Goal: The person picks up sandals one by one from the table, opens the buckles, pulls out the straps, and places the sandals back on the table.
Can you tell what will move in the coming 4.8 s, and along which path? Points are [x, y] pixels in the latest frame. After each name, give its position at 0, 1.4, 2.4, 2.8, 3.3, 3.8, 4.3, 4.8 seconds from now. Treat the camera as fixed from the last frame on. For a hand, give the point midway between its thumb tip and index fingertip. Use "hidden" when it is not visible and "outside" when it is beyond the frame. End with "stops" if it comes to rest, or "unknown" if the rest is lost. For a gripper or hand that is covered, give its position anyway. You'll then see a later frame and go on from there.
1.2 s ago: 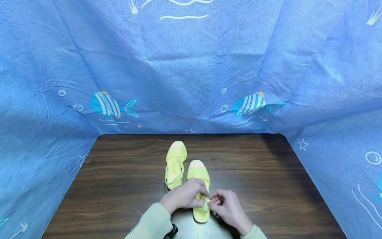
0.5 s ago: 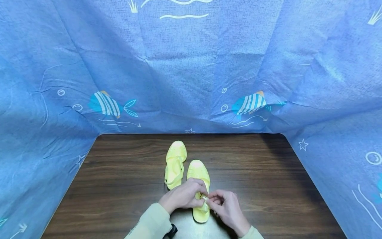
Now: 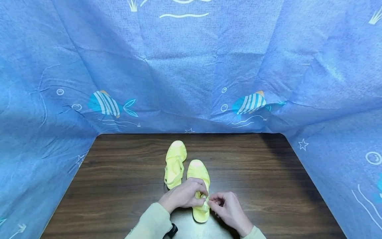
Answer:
left hand: [206, 201] [206, 195] [206, 189] [205, 191] [203, 193] stops

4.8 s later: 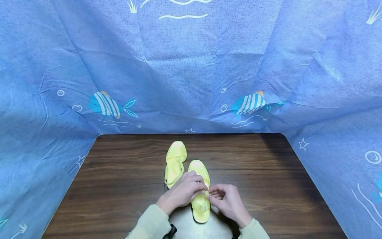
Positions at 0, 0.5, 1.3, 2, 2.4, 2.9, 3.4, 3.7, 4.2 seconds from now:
yellow sandal: [200, 192] [200, 192] [200, 191] [200, 192] [199, 191] [199, 191] [199, 191] [199, 191] [200, 184]
left hand: [206, 194] [203, 190] [194, 184] [206, 191] [206, 192] [192, 200] [195, 212] [197, 211] [198, 199]
right hand: [207, 197] [208, 198] [209, 197] [208, 196] [208, 196] [209, 198] [208, 205] [205, 212] [205, 199]

